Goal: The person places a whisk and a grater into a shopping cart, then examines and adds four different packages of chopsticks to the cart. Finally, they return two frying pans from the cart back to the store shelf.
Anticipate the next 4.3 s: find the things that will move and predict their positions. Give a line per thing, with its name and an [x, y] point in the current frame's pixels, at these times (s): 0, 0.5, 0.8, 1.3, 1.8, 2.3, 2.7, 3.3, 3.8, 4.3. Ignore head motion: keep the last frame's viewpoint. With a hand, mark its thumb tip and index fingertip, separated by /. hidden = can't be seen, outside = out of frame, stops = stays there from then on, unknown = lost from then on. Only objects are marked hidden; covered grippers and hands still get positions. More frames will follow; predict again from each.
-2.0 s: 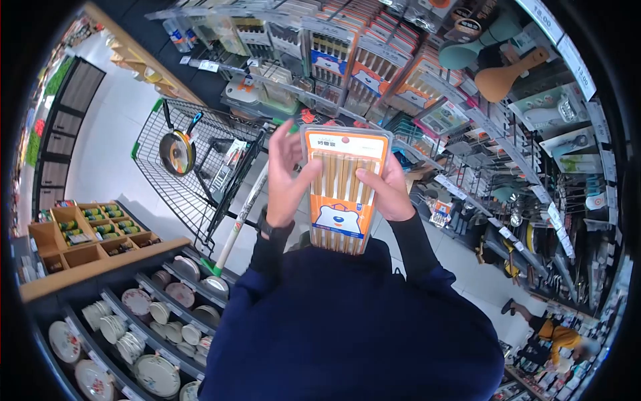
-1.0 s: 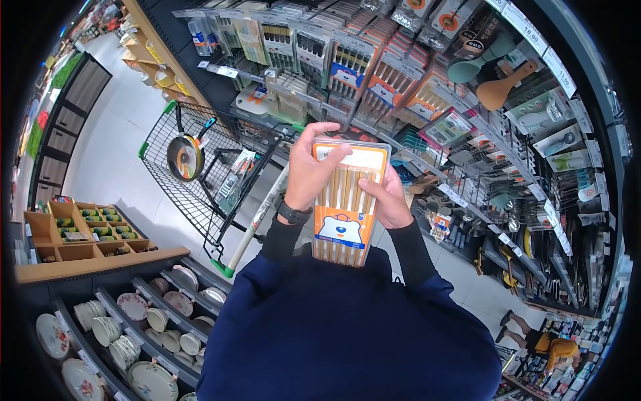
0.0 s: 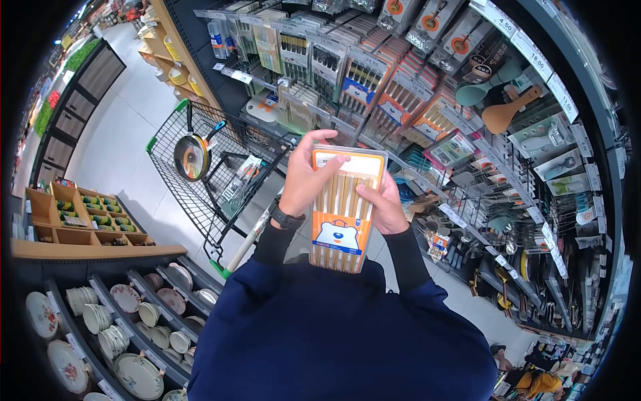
light bamboo chopsticks pack with orange bear label: [345, 210] [392, 190] [376, 186] [359, 185] [374, 191] [371, 147] [367, 114] [379, 105] [280, 116] [173, 150]
left hand: [342, 158]/[333, 131] [332, 228]/[334, 215] [321, 207]/[330, 209] [329, 213]/[356, 231] [345, 223]/[355, 251] [346, 201]/[365, 221] [331, 180]/[348, 187] [312, 180]/[319, 179] [290, 183]/[290, 178] [197, 190]/[197, 190]
right hand: [359, 186]/[361, 158] [403, 167]/[405, 144] [395, 169]/[391, 137] [460, 164]/[425, 132] [415, 161]/[400, 132] [391, 149]/[375, 130] [372, 136]/[351, 132] [363, 149]/[351, 151] [313, 141]/[307, 141] [271, 159]/[273, 160]

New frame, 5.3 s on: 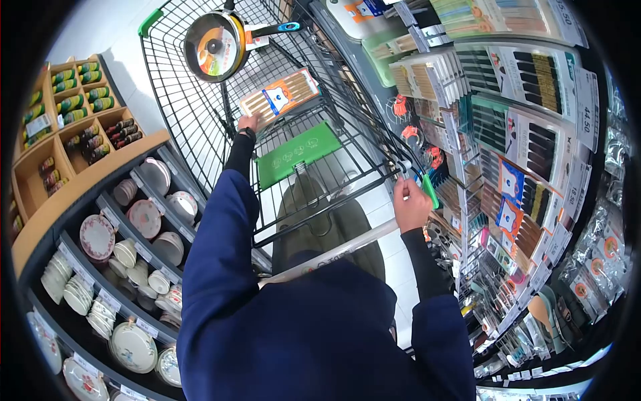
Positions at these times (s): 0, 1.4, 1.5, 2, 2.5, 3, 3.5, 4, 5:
light bamboo chopsticks pack with orange bear label: [279, 97] [293, 101] stops
dark brown chopsticks pack with orange bear label: [513, 221] [513, 221] [513, 221] [513, 221] [513, 221] [509, 225] [493, 255] [465, 253] [460, 261]
wire shopping cart with green trim: [272, 105] [242, 88] [238, 87] [227, 69] [223, 54] [220, 50] stops
left hand: [259, 114]/[253, 111] [305, 214]/[303, 206] [300, 203]/[296, 194] [276, 152]/[275, 147] [294, 160]/[297, 152] [437, 260]/[439, 256] [460, 267]/[467, 252] [462, 275]/[464, 263] [439, 279]/[445, 266]
right hand: [401, 180]/[404, 192] [382, 215]/[385, 217] [384, 205]/[386, 208] [379, 179]/[380, 171] [509, 264]/[515, 265] [521, 254]/[524, 248] [508, 282]/[514, 271] [498, 273]/[500, 261] [500, 295]/[504, 280]

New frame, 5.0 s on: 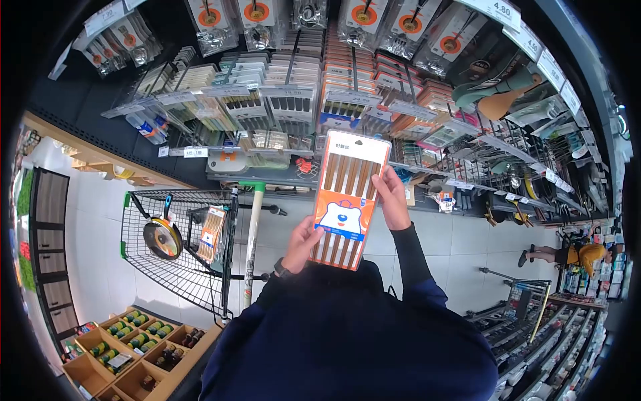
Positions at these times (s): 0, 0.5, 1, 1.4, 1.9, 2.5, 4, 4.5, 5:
dark brown chopsticks pack with orange bear label: [348, 199] [333, 213] [328, 195] [328, 199] [318, 210] [313, 216] [305, 206] stops
left hand: [321, 228]/[325, 217] [309, 237]/[315, 231] [301, 230]/[306, 224] [303, 234]/[307, 228] [302, 231]/[315, 233] [305, 249]/[343, 283] [315, 244]/[340, 275] [311, 246]/[340, 276] [308, 248]/[336, 276]
right hand: [375, 175]/[371, 165] [358, 202]/[358, 172] [355, 202]/[356, 177] [358, 205]/[357, 181] [357, 237]/[342, 201] [338, 221]/[336, 191] [341, 219]/[328, 214] [341, 217]/[327, 209] [336, 218]/[322, 207]

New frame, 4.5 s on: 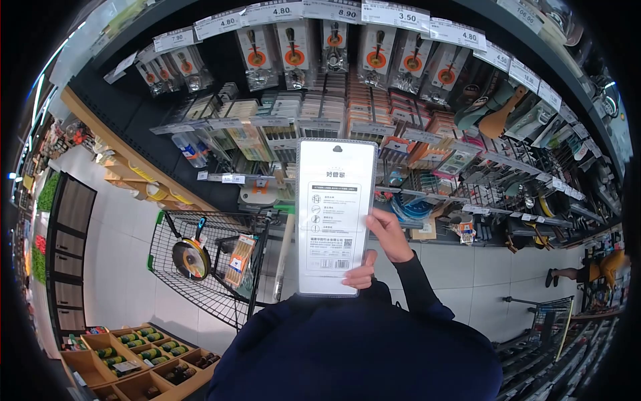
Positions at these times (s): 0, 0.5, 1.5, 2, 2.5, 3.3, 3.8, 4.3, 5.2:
dark brown chopsticks pack with orange bear label: [335, 218] [330, 219] [337, 218] [339, 214] [354, 208] [354, 208] [339, 205] [334, 191] [292, 204]
left hand: [341, 239]/[365, 266] [338, 242]/[361, 267] [344, 242]/[365, 266] [335, 232]/[360, 244] [327, 228]/[333, 232] [329, 230]/[335, 231] [317, 228]/[323, 229] [313, 216]/[320, 216] [285, 231]/[286, 226]
right hand: [365, 217]/[354, 213] [361, 217]/[350, 212] [367, 217]/[356, 209] [374, 211]/[375, 191] [384, 208]/[375, 197] [383, 207]/[374, 197] [367, 202]/[358, 193] [358, 184]/[350, 179] [305, 185]/[297, 185]

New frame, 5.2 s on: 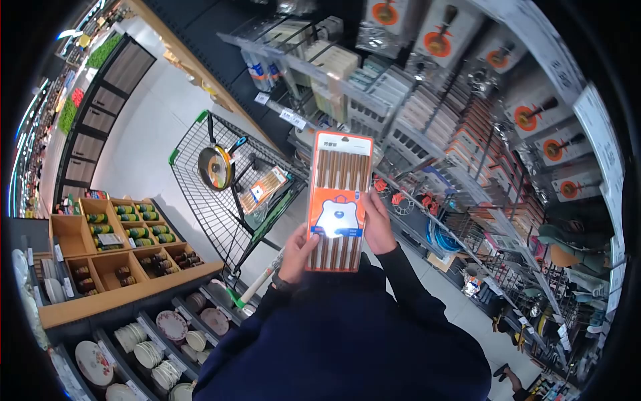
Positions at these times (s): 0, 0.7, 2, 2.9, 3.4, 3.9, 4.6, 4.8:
dark brown chopsticks pack with orange bear label: [339, 203] [234, 190] [259, 186] [255, 181] stops
wire shopping cart with green trim: [242, 195] [231, 187] [236, 182] [239, 187] [240, 186] [230, 181] [226, 173] [224, 174]
left hand: [315, 233]/[319, 225] [225, 201]/[221, 198] [254, 202]/[255, 200] [305, 234]/[297, 218] [306, 226]/[297, 221] [296, 213]/[284, 212] [287, 197]/[278, 199] [285, 197]/[274, 197]
right hand: [363, 196]/[355, 187] [281, 227]/[280, 221] [285, 227]/[284, 222] [335, 210]/[341, 193] [328, 208]/[331, 185] [373, 201]/[373, 192] [434, 178]/[451, 165] [431, 166]/[451, 154]

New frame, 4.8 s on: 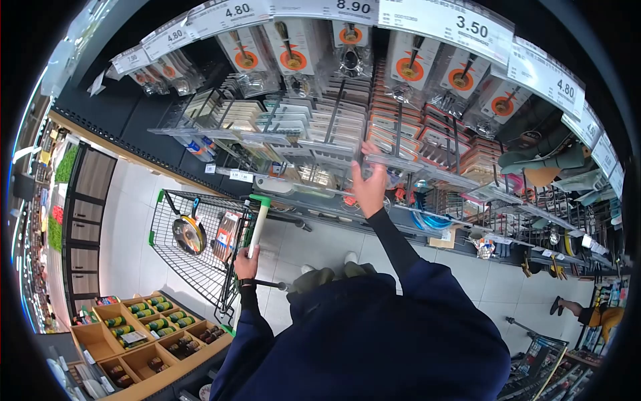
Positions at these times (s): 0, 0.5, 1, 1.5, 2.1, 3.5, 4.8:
black chopsticks pack, white and green: [330, 165] [330, 165] [327, 181] [298, 239] [282, 250] [311, 219] [327, 212]
left hand: [257, 246]/[250, 250] [257, 246]/[249, 249] [258, 247]/[249, 248] [245, 249]/[235, 243] [267, 282]/[270, 265] [294, 252]/[297, 241] [301, 260]/[307, 244]
right hand: [354, 164]/[366, 144] [343, 164]/[358, 156] [340, 183]/[346, 173] [317, 237]/[320, 226] [302, 243]/[302, 236] [330, 216]/[331, 195] [346, 204]/[353, 174]

